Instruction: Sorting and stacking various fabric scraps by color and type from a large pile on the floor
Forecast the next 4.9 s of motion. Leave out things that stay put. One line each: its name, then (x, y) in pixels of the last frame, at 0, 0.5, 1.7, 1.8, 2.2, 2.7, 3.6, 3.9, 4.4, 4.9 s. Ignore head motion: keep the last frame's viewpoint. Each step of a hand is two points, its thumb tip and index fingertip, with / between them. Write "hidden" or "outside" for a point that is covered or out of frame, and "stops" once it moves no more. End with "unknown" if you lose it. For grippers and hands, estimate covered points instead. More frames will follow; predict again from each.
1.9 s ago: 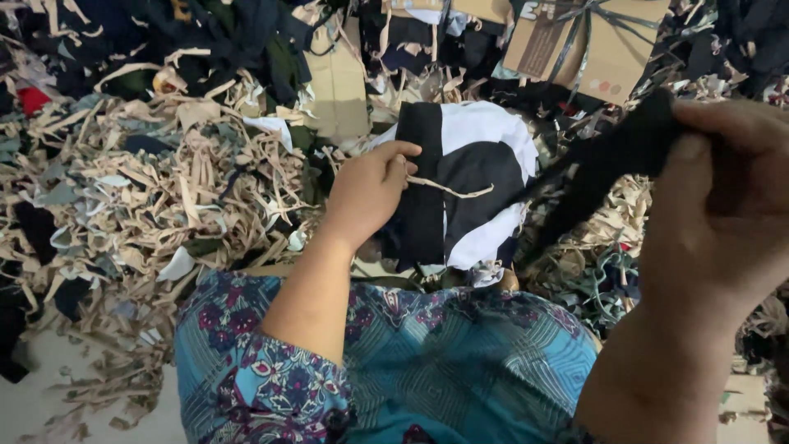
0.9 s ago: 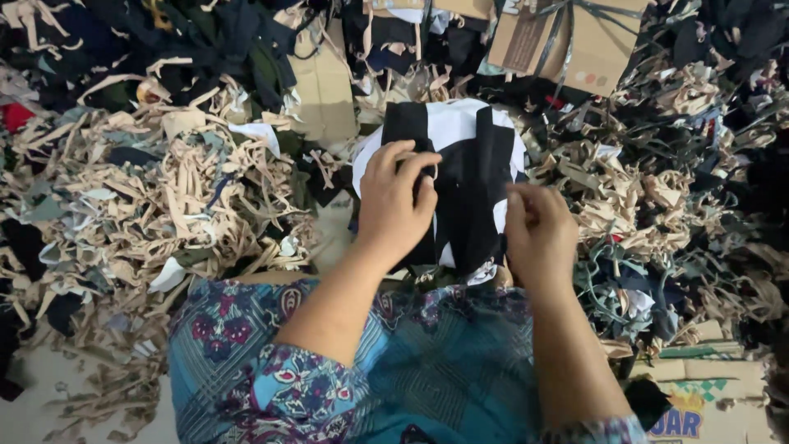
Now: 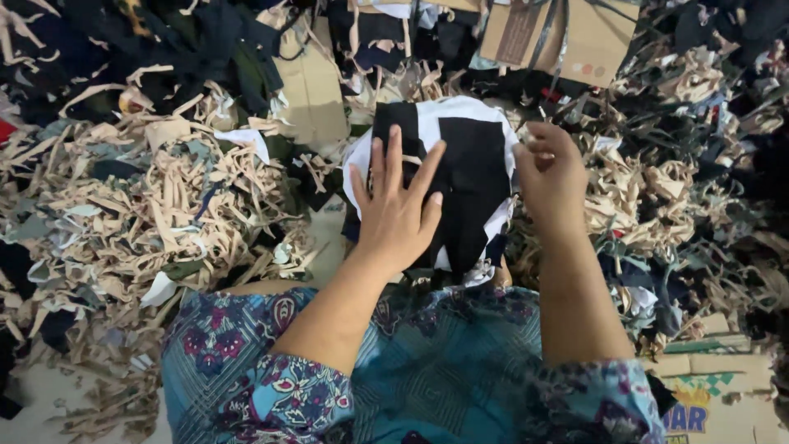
tangled clump of grey-green and beige scraps: (629, 253) (629, 253) (629, 253) (629, 253) (741, 258) (715, 248) (682, 225) (667, 246) (642, 258) (626, 245)
bunch of black fabric strips: hidden hidden hidden hidden hidden hidden hidden (777, 225) (777, 225) (751, 227)
left hand: (438, 199)/(439, 145) (453, 208)/(461, 171) (592, 296)/(629, 275) (615, 321)/(654, 277) (705, 267)/(763, 249) (623, 279)/(612, 272) (589, 278)/(555, 223) (581, 262)/(570, 237) (623, 288)/(626, 274) (674, 285)/(709, 249)
right hand: (515, 147)/(531, 128) (498, 260)/(513, 261) (647, 304)/(664, 277) (617, 329)/(678, 278) (725, 296)/(788, 272) (644, 309)/(641, 294) (729, 273)/(756, 259) (698, 294)/(714, 275) (665, 348)/(707, 317) (751, 254)/(781, 232)

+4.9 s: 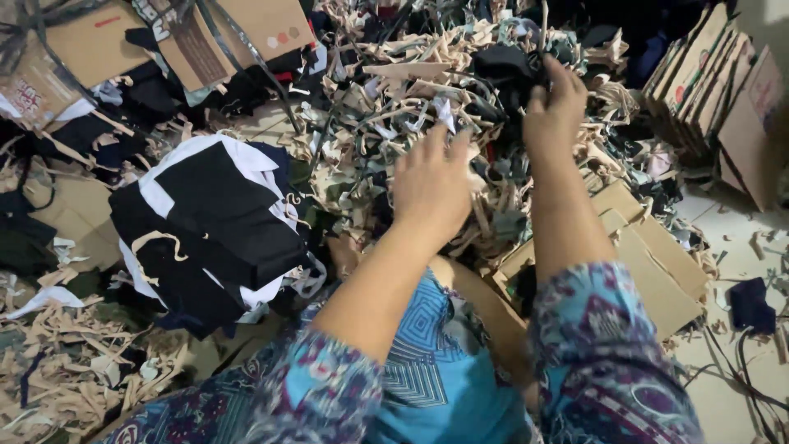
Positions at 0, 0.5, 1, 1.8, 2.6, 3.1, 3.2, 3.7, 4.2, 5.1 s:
bunch of black fabric strips: (512, 74) (553, 109) (636, 223) (403, 323) (376, 290) (432, 301) (412, 307) outside outside (55, 320)
short black fabric piece: hidden hidden hidden hidden (464, 286) (538, 278) (541, 267) (226, 282) (131, 253) (109, 269)
left hand: (459, 180)/(465, 128) (458, 184)/(465, 156) (528, 279)/(504, 186) (395, 305)/(377, 264) (353, 266)/(347, 266) (413, 319)/(423, 285) (410, 319)/(413, 289) outside outside outside/(33, 289)
right hand: (539, 95)/(549, 58) (603, 127)/(611, 111) (656, 195)/(641, 165) (554, 133)/(565, 113) (574, 252)/(544, 233) (553, 278)/(539, 260) (545, 261)/(544, 247) (228, 250)/(215, 243) (98, 195)/(66, 204) (114, 241)/(53, 241)

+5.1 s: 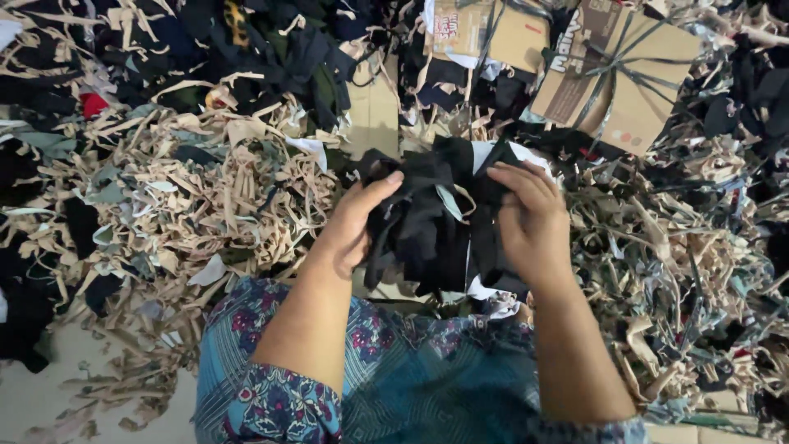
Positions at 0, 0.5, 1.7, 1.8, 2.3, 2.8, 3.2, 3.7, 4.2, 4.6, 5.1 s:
bunch of black fabric strips: (413, 210) (499, 198) (487, 204) (489, 208) (479, 211) stops
left hand: (404, 178)/(407, 173) (435, 185)/(445, 160) (464, 207)/(474, 195) (457, 210)/(462, 185) (465, 235)/(479, 195) (487, 225)/(512, 188) (461, 233)/(488, 194) (467, 217)/(450, 173) (488, 220)/(463, 167) (490, 232)/(499, 199) (486, 264)/(499, 224)
right hand: (514, 202)/(489, 171) (603, 186)/(604, 175) (506, 243)/(509, 239) (523, 258)/(525, 252) (508, 206)/(505, 194) (533, 224)/(540, 189) (488, 226)/(496, 194) (575, 261)/(573, 236) (573, 233)/(575, 218) (494, 234)/(514, 202) (510, 261)/(532, 223)

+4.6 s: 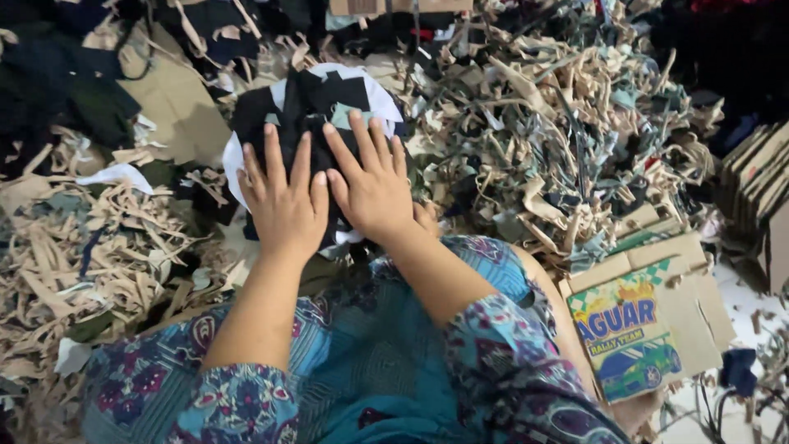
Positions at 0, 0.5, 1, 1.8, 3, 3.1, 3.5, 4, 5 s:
heap of beige fabric strips: (80, 265) (80, 265) (80, 265) (63, 258) outside stops
crumpled grey fabric piece: hidden hidden outside outside outside outside outside (77, 340) (202, 278)
left hand: (319, 174)/(307, 135) (328, 210)/(307, 166) (326, 209)/(303, 166) outside outside outside (80, 376)/(55, 377) outside (62, 318)/(63, 321)
right hand: (329, 173)/(326, 130) (352, 194)/(343, 146) (330, 190)/(308, 153) (101, 325)/(114, 260) outside outside outside (46, 311)/(34, 268) (239, 315)/(220, 292)

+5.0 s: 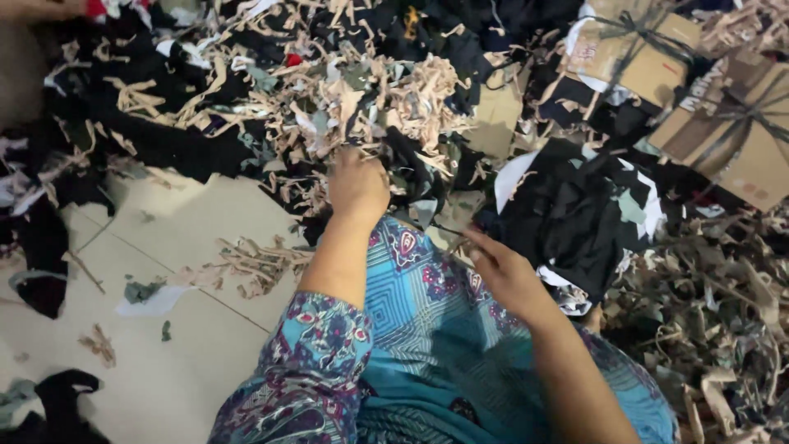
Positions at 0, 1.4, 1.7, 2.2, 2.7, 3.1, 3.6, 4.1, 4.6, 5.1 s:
olive green fabric piece: hidden (583, 264) (623, 227) (608, 185) (602, 169) stops
long black fabric piece: (404, 160) (404, 160) (404, 160) (404, 160) (404, 160) (404, 160) (403, 151) (474, 107) (566, 213) (594, 205)
left hand: (384, 174)/(378, 176) (568, 250)/(565, 241) (574, 195)/(571, 178) (567, 140)/(564, 121) (593, 193)/(600, 174) (578, 209)/(585, 182) (360, 146)/(358, 134) (383, 125)/(410, 109) (521, 229)/(519, 213) (544, 182)/(536, 170)
right hand: (468, 258)/(465, 236) (599, 267)/(588, 262) (668, 256)/(685, 250) (661, 202)/(662, 203) (602, 201)/(609, 180) (604, 199)/(609, 177) (410, 173)/(427, 165) (503, 99)/(500, 97) (641, 205)/(687, 183) (648, 249)/(667, 230)

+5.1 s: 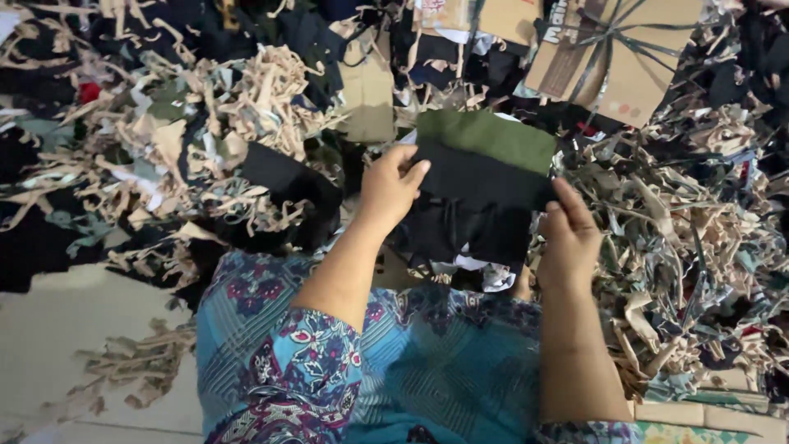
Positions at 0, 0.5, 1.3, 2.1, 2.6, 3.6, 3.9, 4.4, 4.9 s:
wide black fabric piece: (286, 176) (286, 176) (351, 144) (484, 238) (492, 231) (469, 232) stops
small black fabric scrap: hidden hidden hidden hidden hidden hidden hidden (339, 195) (323, 136)
left hand: (429, 165)/(418, 152) (460, 192)/(463, 154) (236, 123)/(241, 97) (449, 216)/(449, 212) (451, 196)/(446, 189) (470, 203)/(474, 169) (464, 205)/(467, 171) (190, 147)/(207, 122) (227, 135)/(270, 140)
right hand: (547, 207)/(559, 183) (481, 186)/(483, 155) (384, 126)/(382, 130) (540, 235)/(549, 266) (547, 252)/(556, 254) (483, 203)/(489, 166) (475, 197)/(480, 167) (336, 212)/(349, 191) (354, 132)/(352, 121)

